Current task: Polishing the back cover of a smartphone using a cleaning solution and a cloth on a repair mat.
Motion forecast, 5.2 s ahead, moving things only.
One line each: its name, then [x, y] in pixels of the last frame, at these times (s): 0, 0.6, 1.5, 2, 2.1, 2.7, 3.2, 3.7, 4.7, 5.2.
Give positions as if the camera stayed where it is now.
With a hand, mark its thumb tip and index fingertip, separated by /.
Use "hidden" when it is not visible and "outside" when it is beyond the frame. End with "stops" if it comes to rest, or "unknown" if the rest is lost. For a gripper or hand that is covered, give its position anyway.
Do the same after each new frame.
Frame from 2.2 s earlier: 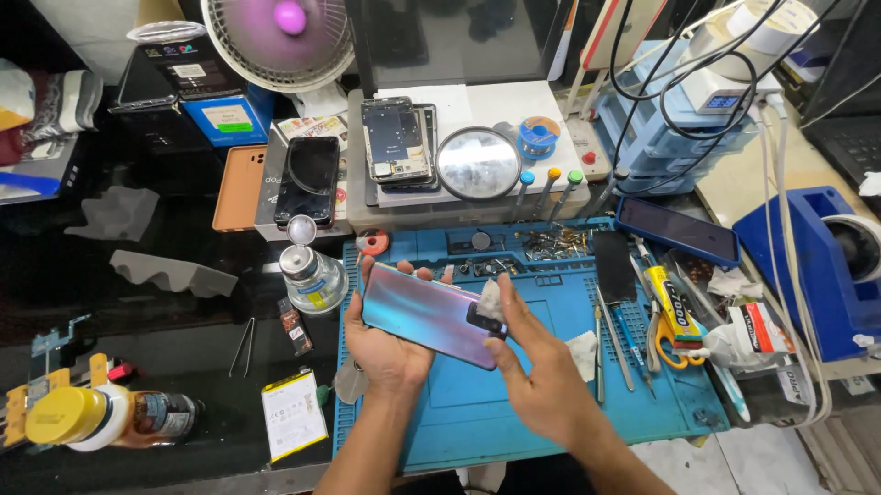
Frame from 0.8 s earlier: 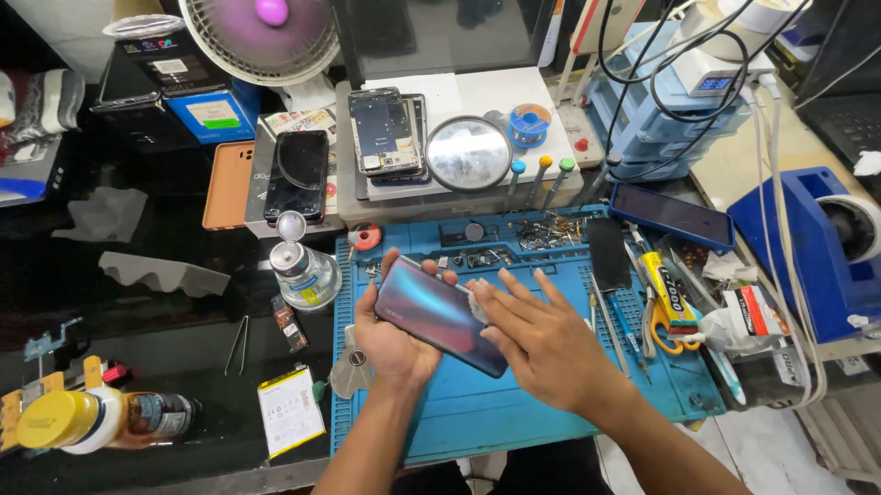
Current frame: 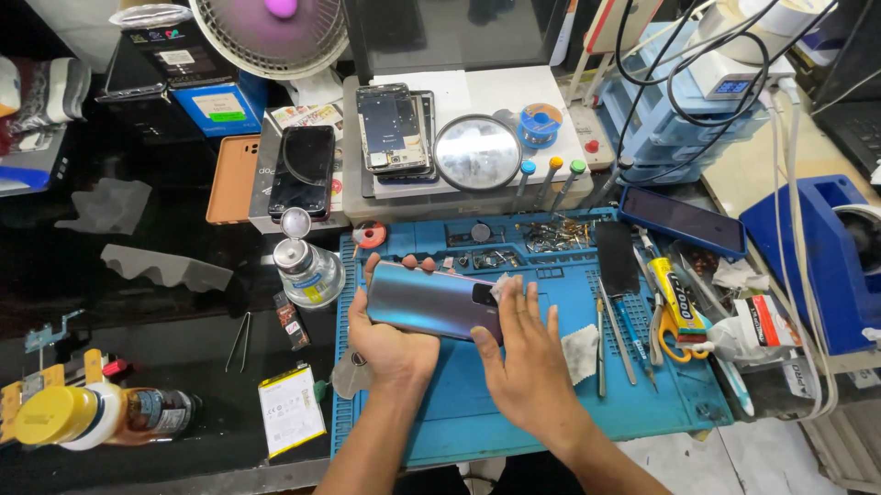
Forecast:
iridescent blue-purple smartphone: [435, 302] [444, 312] [439, 321] [447, 332] [451, 330] [449, 317] [453, 318] [434, 322] [431, 330] [439, 328]
small white cleaning cloth: [501, 287] [473, 377] [432, 355] [431, 264] [428, 253] [457, 284] [462, 304] [439, 342] [423, 326] [446, 305]
left hand: [363, 287]/[377, 258] [390, 273]/[392, 240] [399, 274]/[410, 248] [428, 279]/[434, 247] [443, 274]/[435, 237] [420, 280]/[416, 252] [423, 276]/[418, 251] [412, 273]/[423, 250] [441, 285]/[473, 301] [440, 276]/[479, 268]
right hand: [476, 330]/[509, 282] [470, 378]/[478, 345] [438, 440]/[440, 355] [420, 341]/[433, 264] [412, 318]/[430, 260] [422, 363]/[460, 283] [431, 394]/[464, 307] [441, 434]/[440, 340] [433, 470]/[414, 367] [449, 331]/[431, 309]

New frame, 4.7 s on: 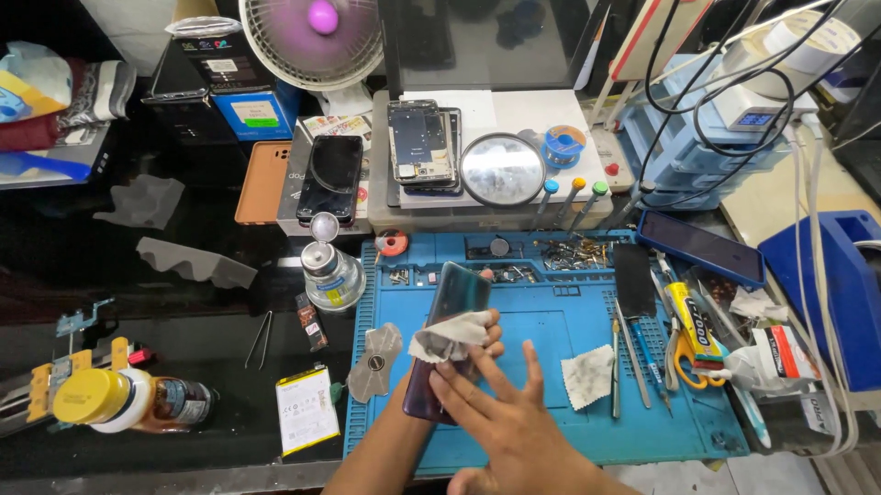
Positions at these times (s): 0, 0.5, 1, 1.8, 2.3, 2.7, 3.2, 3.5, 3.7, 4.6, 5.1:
iridescent blue-purple smartphone: [446, 344] [454, 342] [450, 340] [441, 337] [435, 338] [427, 323] [449, 312] [519, 295] [521, 330] [484, 307] [486, 317]
small white cleaning cloth: [449, 337] [469, 319] [451, 328] [466, 340] [482, 379] [548, 302] [540, 294] stops
left hand: [458, 299]/[490, 318] [458, 291]/[496, 285] [449, 283]/[490, 278] [439, 271]/[484, 275] [431, 284]/[470, 280] [424, 288]/[444, 265] [405, 279]/[402, 267] [405, 275]/[434, 282] [410, 269]/[488, 288] [450, 283]/[507, 284] [438, 279]/[510, 285]
right hand: [449, 482]/[433, 378] [468, 345]/[452, 322] [463, 373]/[440, 336] [460, 453]/[452, 365] [487, 397]/[473, 390] [573, 310]/[558, 286] [486, 370]/[482, 332] [589, 317]/[572, 300] [596, 314]/[566, 302] [545, 344]/[531, 331] [528, 364]/[521, 335]

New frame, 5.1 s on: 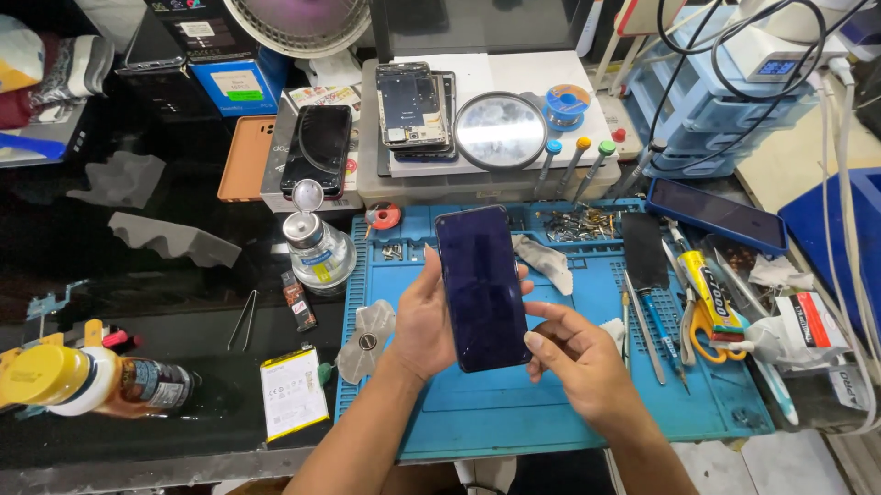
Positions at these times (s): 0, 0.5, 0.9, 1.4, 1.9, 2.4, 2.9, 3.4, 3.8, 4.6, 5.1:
iridescent blue-purple smartphone: [483, 289] [487, 297] [481, 293] [483, 298] [480, 297] [479, 299] [511, 317] [513, 328] [512, 330] [501, 321] [458, 292]
small white cleaning cloth: [545, 263] [545, 263] [545, 263] [545, 263] [545, 263] [545, 263] [545, 263] [545, 263] [545, 263] [545, 263] [526, 252]
left hand: [430, 247]/[509, 252] [437, 249]/[513, 260] [432, 247]/[507, 252] [501, 289]/[498, 271] [502, 289]/[495, 272] [500, 290]/[497, 274] [510, 330]/[481, 223] [506, 353]/[471, 233] [508, 357]/[469, 238] [491, 332]/[469, 230] [412, 255]/[475, 257]
right hand: [529, 338]/[522, 308] [536, 359]/[528, 330] [532, 370]/[525, 329] [519, 372]/[515, 344] [512, 339]/[514, 329] [511, 338]/[512, 337] [554, 337]/[541, 329] [556, 335]/[531, 340] [551, 338]/[525, 338] [540, 335]/[513, 340] [544, 265]/[538, 253]

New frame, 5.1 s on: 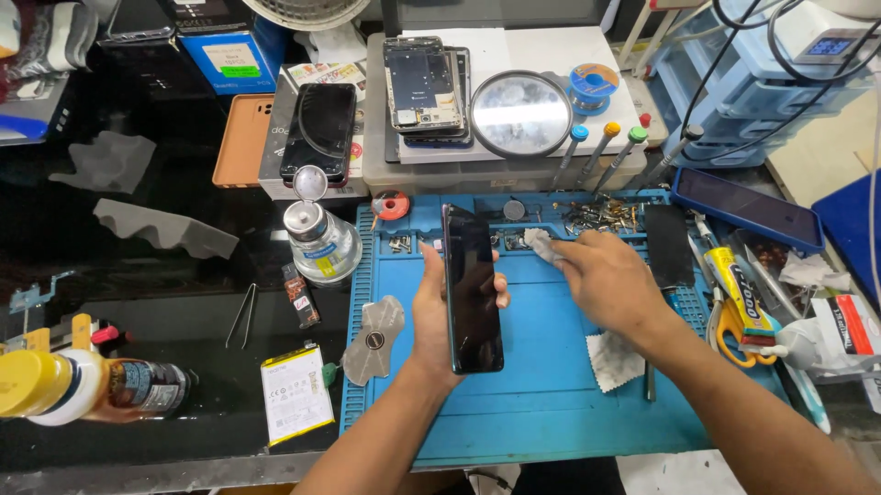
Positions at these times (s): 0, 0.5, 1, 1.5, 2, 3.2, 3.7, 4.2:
iridescent blue-purple smartphone: [472, 289] [502, 310] [500, 294] [501, 296] [506, 296] [502, 297] [501, 296] [514, 300]
small white cleaning cloth: [544, 246] [367, 204] [297, 213] [291, 211] [507, 207] [479, 299] [462, 348] [610, 231]
left hand: [423, 249]/[491, 252] [491, 257]/[517, 270] [487, 250]/[522, 257] [486, 248]/[528, 249] [484, 245]/[534, 243] [482, 248]/[537, 277] [483, 248]/[536, 276] [506, 256]/[535, 263]
right hand: [563, 261]/[555, 248] [413, 215]/[386, 199] [336, 232]/[297, 215] [338, 233]/[293, 210] [527, 217]/[507, 193] [514, 329]/[484, 312] [482, 385]/[467, 355] [625, 261]/[616, 230]

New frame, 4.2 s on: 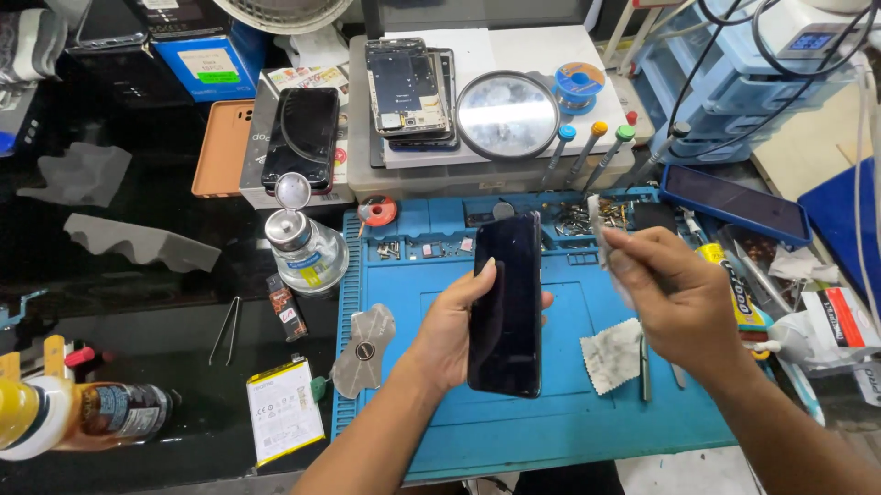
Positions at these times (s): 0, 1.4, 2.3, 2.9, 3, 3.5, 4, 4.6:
iridescent blue-purple smartphone: [505, 305] [475, 282] [465, 285] [463, 284] [467, 284] [476, 286] [483, 293] [497, 297]
small white cleaning cloth: [600, 234] [633, 315] [483, 353] [524, 325] [557, 308] [596, 319] [593, 319] [604, 311]
left hand: [496, 261]/[525, 267] [440, 245]/[492, 242] [425, 253]/[476, 247] [427, 251]/[479, 241] [431, 248]/[480, 240] [445, 255]/[494, 238] [455, 264]/[503, 244] [413, 248]/[508, 240]
right hand: [616, 263]/[606, 231] [637, 343]/[637, 303] [492, 379]/[475, 355] [536, 369]/[534, 341] [563, 353]/[568, 320] [599, 350]/[609, 317] [596, 351]/[604, 320] [621, 322]/[616, 303]

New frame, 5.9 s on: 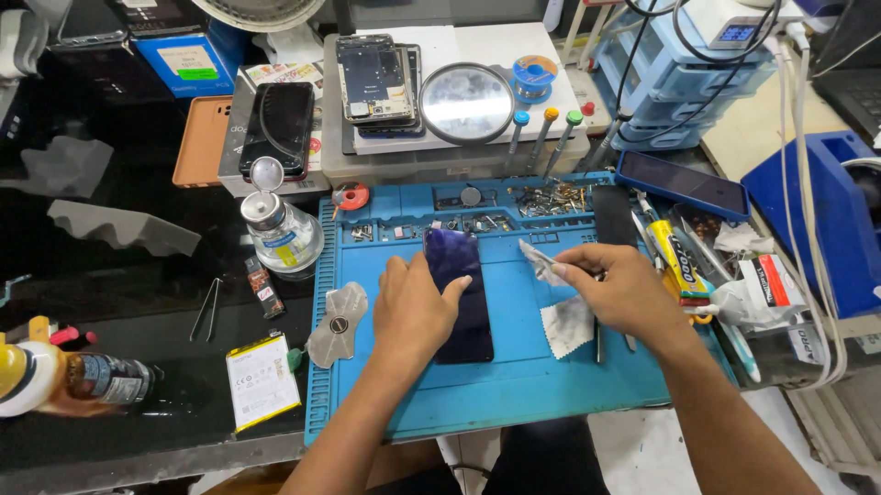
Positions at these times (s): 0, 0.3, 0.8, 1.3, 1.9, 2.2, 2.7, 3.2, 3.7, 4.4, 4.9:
small white cleaning cloth: [542, 263] [550, 267] [554, 282] [554, 282] [554, 282] [554, 282] hidden hidden hidden hidden hidden
smudged white cleaning cloth: [743, 239] [743, 239] [743, 239] [712, 244] [665, 250] [581, 323] [515, 313] [326, 116] [216, 205] [221, 110] [273, 174]
left hand: [459, 282]/[425, 267] [458, 283]/[412, 269] [599, 353]/[556, 264] [480, 321]/[565, 306] [576, 329]/[566, 283] [565, 302]/[571, 306] [496, 293]/[492, 271] [382, 370]/[394, 365] [380, 385]/[393, 373] [357, 363]/[370, 354] [356, 359]/[368, 349]
right hand: [559, 266]/[554, 257] [539, 279]/[536, 248] [613, 233]/[572, 182] [706, 238]/[718, 228] [679, 222]/[662, 225] [581, 276]/[564, 291] [504, 295]/[473, 270] [343, 103]/[320, 83] [271, 203]/[233, 194] [255, 112]/[236, 110] [288, 155]/[276, 166]

